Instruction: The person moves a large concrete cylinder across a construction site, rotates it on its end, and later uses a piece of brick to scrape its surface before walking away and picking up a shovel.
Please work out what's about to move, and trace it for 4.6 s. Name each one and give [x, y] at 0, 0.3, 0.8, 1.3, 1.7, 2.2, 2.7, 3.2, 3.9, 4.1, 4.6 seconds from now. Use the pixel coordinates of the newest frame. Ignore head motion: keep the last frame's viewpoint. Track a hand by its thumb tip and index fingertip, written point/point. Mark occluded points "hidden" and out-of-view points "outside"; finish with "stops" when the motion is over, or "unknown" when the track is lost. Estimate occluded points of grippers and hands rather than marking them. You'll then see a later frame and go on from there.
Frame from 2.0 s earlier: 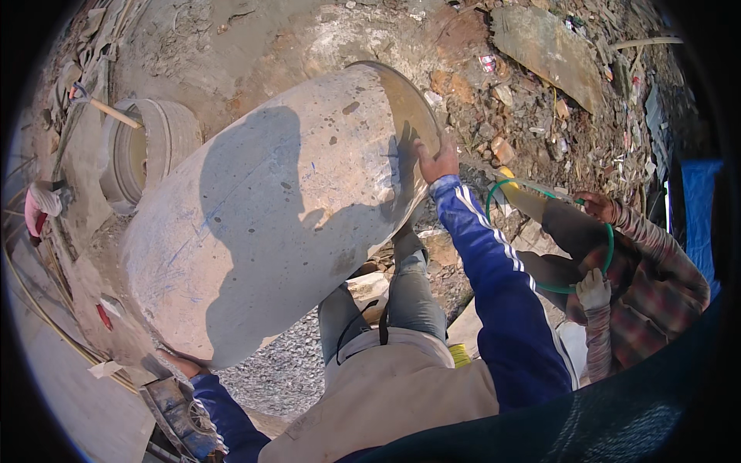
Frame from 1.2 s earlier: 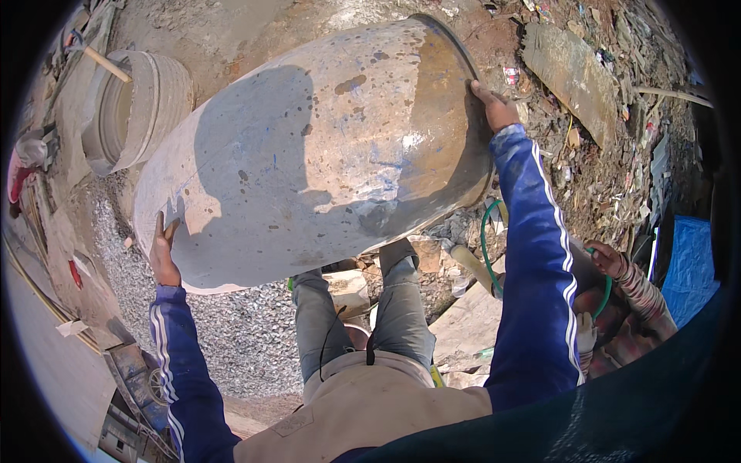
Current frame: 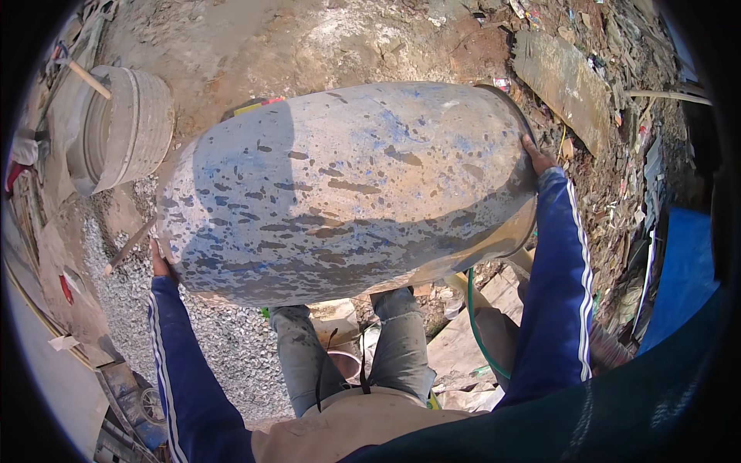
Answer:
large cement-stained blue barrel: [347, 191] [336, 193] [345, 190] [357, 147] [394, 115] [438, 52] [386, 44] [395, 59] [441, 88] [433, 74] [413, 69]
left hand: [157, 240]/[174, 234] [161, 245]/[168, 243] [155, 220]/[169, 214] [164, 51]/[180, 54] [176, 29]/[167, 44] [181, 49]/[173, 86] [239, 3]/outside outside [277, 101]/[269, 35] [261, 122]/[255, 58] [247, 110]/[237, 44]
right hand: [526, 138]/[541, 153] [529, 143]/[534, 158] [546, 191]/[545, 198] [533, 256]/[522, 260] [593, 189]/[592, 201] [388, 190]/[427, 160] [406, 54]/[460, 104] [336, 249]/[384, 235] [399, 383]/[410, 379] [378, 386]/[384, 382] [381, 394]/[386, 388]

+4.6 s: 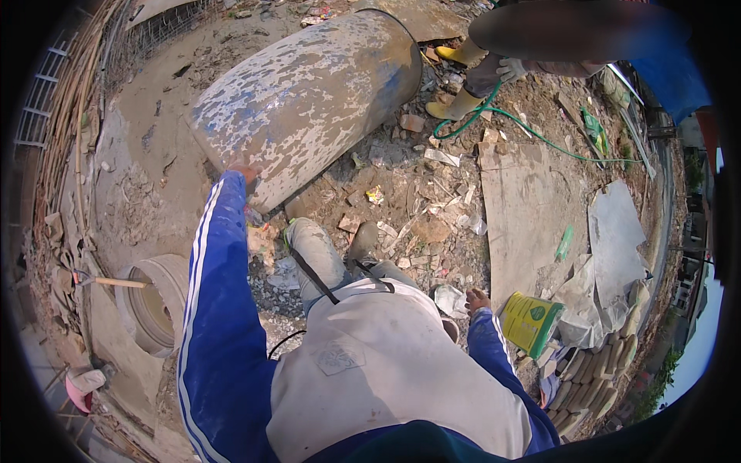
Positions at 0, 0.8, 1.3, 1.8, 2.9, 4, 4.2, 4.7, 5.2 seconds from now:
left hand: [260, 170]/[235, 152] [277, 246]/[274, 245] [275, 196]/[270, 195] [292, 236]/[284, 239] [301, 232]/[300, 242] [259, 375]/[264, 373] [280, 373]/[283, 371] [285, 371]/[293, 368] [298, 383]/[303, 379]
right hand: [468, 291]/[472, 288] [451, 262]/[455, 261] [421, 250]/[426, 249] [439, 266]/[443, 266] [436, 264]/[437, 262] [282, 268]/[283, 256] [286, 234]/[289, 228] [250, 271]/[257, 260] [199, 289]/[201, 282]

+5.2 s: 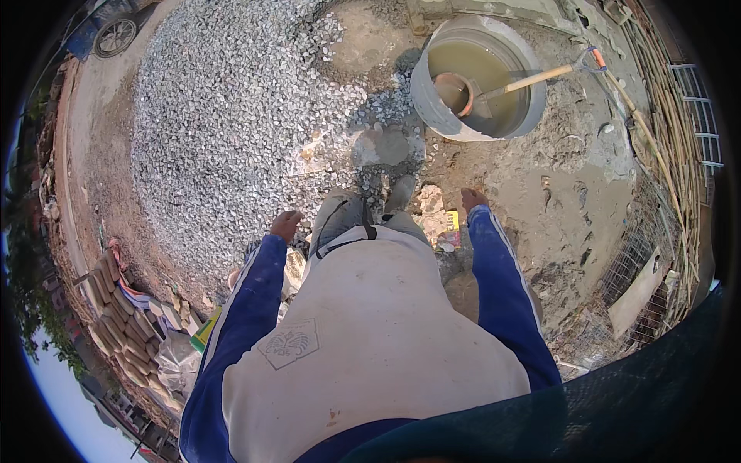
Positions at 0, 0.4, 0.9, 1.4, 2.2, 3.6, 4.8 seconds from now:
hoe with curved wooden handle: [380, 156] [380, 156] [380, 134] [378, 46] outside outside outside
left hand: [298, 216]/[297, 214] [284, 232]/[287, 235] [207, 100]/[210, 105] [247, 94]/[249, 94] [295, 44]/[295, 52] outside outside
right hand: [461, 190]/[463, 191] [393, 151]/[400, 161] [367, 120]/[371, 134] [390, 35]/[384, 46] outside outside outside

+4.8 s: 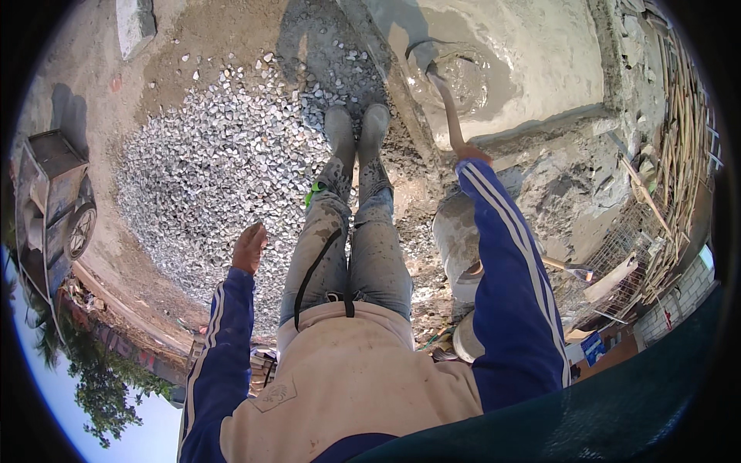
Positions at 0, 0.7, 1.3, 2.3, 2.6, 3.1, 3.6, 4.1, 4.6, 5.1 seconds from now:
hoe with curved wooden handle: [446, 97] [467, 114] [436, 141] [565, 118] [480, 103] [440, 96] [517, 78] [405, 114] [391, 135] [385, 131]
left hand: [262, 231]/[262, 226] [257, 243]/[258, 238] [257, 221]/[259, 215] [247, 214]/[249, 208] [254, 240]/[255, 236] [253, 228]/[253, 222] [253, 228]/[255, 222] [258, 243]/[258, 236] [335, 216]/[336, 214] [353, 206]/[346, 214]
right hand: [463, 157]/[470, 153] [476, 141]/[476, 148] [425, 210]/[444, 208] [505, 146]/[505, 142] [392, 161]/[396, 168] [465, 176]/[479, 168] [448, 140]/[452, 144] [387, 197]/[392, 198] [360, 205]/[374, 208] [381, 143]/[367, 151]

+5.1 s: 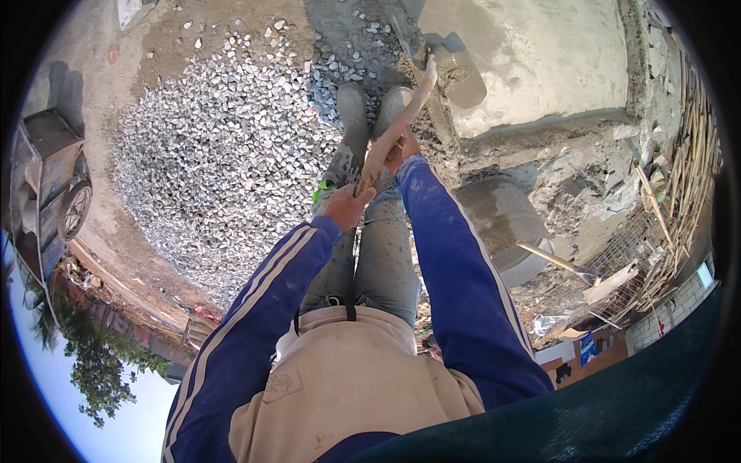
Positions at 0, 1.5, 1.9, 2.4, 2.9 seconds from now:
hoe with curved wooden handle: [411, 110] [551, 106] [470, 108] [571, 75] [487, 118]
left hand: [371, 192]/[362, 200] [269, 219]/[276, 220] [279, 218]/[284, 212] [261, 222]/[265, 219] [235, 223]/[239, 213]
right hand: [405, 123]/[387, 131] [486, 127]/[489, 133] [467, 173]/[472, 164] [515, 124]/[527, 128] [463, 149]/[463, 161]

